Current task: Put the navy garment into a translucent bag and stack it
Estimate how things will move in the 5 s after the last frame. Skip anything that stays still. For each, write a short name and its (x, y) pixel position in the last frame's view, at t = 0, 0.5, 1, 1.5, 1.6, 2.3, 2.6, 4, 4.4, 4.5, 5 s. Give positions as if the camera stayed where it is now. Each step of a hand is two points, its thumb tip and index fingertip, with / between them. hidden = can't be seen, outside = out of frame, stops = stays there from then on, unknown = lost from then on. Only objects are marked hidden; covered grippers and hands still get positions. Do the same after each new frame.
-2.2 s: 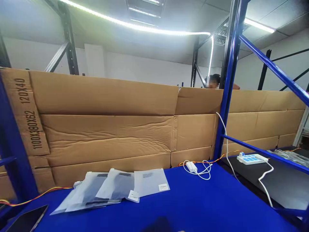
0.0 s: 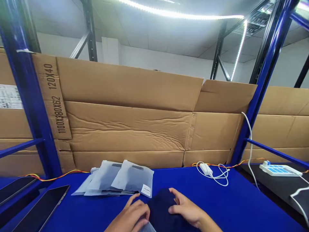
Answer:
translucent zip bag with white label: (146, 227) (146, 227) (139, 223) (139, 223) (139, 224) (138, 220) (149, 226) (157, 218) (159, 187) (160, 175) (129, 176)
folded navy garment: (164, 211) (162, 214) (159, 217) (160, 221) (160, 221) hidden hidden hidden hidden hidden hidden
left hand: (145, 220)/(147, 224) (150, 212)/(150, 218) (143, 199)/(139, 208) (146, 200)/(143, 208) (145, 199)/(142, 207) (131, 185)/(135, 195) (143, 203)/(145, 208) (143, 215)/(141, 222) (145, 210)/(144, 217) (145, 209)/(144, 216) (143, 212)/(143, 218)

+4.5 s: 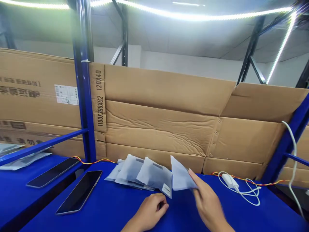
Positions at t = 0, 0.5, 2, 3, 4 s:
translucent zip bag with white label: (182, 176) (151, 171) stops
left hand: (167, 206)/(166, 212) (165, 208)/(164, 213) (166, 221)/(174, 208) (166, 221)/(175, 209) (169, 225)/(176, 210)
right hand: (194, 189)/(187, 173) (160, 180)/(159, 169) (188, 190)/(186, 181) (188, 190)/(186, 181) (163, 186)/(161, 171)

